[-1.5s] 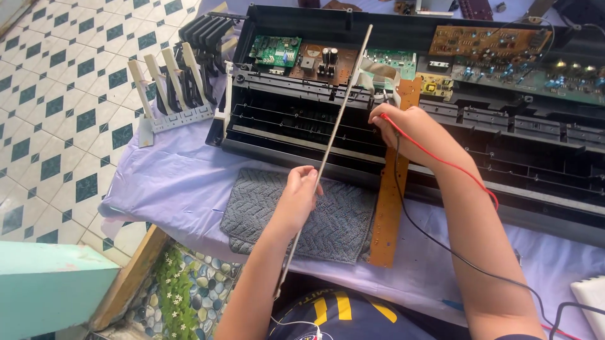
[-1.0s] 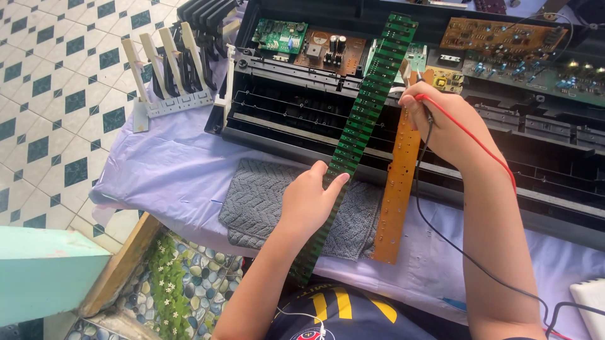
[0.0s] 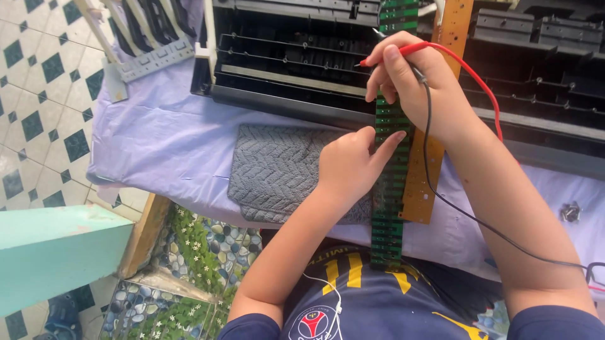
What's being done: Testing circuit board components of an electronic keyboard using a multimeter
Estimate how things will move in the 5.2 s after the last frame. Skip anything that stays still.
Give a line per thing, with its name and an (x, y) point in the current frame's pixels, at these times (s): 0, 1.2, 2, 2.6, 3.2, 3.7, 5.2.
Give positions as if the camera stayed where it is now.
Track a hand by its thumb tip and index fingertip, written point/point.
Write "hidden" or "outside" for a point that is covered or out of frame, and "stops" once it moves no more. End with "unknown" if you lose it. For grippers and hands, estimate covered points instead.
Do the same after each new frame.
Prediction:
red multimeter probe: (383, 58) (407, 243) (411, 252) (355, 241) stops
black multimeter probe: (408, 64) (429, 251) (423, 268) (414, 256) (417, 269) stops
left hand: (399, 138)/(369, 159) (388, 174)/(384, 156) (398, 255)/(413, 236) (365, 248)/(362, 237) (367, 251)/(366, 239) (367, 253)/(368, 240) (363, 249)/(363, 236)
right hand: (387, 52)/(371, 65) (419, 246)/(395, 242) (404, 261)/(383, 230) (423, 264)/(408, 262) (406, 270)/(415, 276) (405, 269)/(413, 274) (404, 271)/(410, 273)

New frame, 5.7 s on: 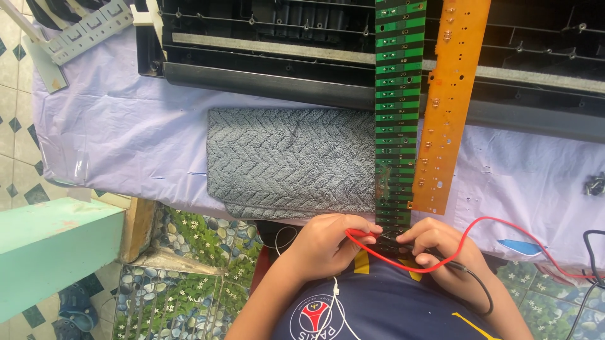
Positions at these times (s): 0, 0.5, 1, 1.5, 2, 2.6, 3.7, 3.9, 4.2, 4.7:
left hand: (367, 241)/(372, 230) (368, 240)/(368, 229) (372, 234)/(376, 223) (377, 234)/(380, 223) (370, 231)/(364, 223) (375, 242)/(372, 234) (369, 238)/(366, 229) stops
right hand: (414, 256)/(419, 257) (414, 255)/(420, 256) (416, 253)/(427, 253) (421, 253)/(427, 251) (411, 250)/(415, 247) (410, 251)/(413, 245) (413, 246)/(416, 239) stops

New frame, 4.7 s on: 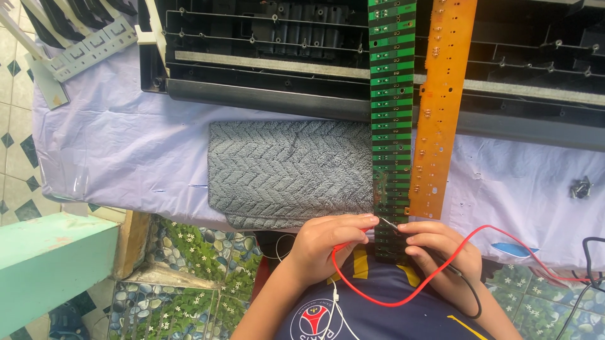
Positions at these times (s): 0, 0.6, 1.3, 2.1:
red multimeter probe: (354, 237) (355, 235) (355, 221) (354, 219)
black multimeter probe: (425, 248) (422, 246) (420, 234) (415, 236)
left hand: (363, 244)/(364, 239) (364, 240)/(364, 238) (362, 230)/(363, 220) (363, 226)/(360, 221)
right hand: (406, 252)/(410, 241) (403, 247)/(406, 235) (406, 242)/(408, 231) (405, 240)/(410, 234)

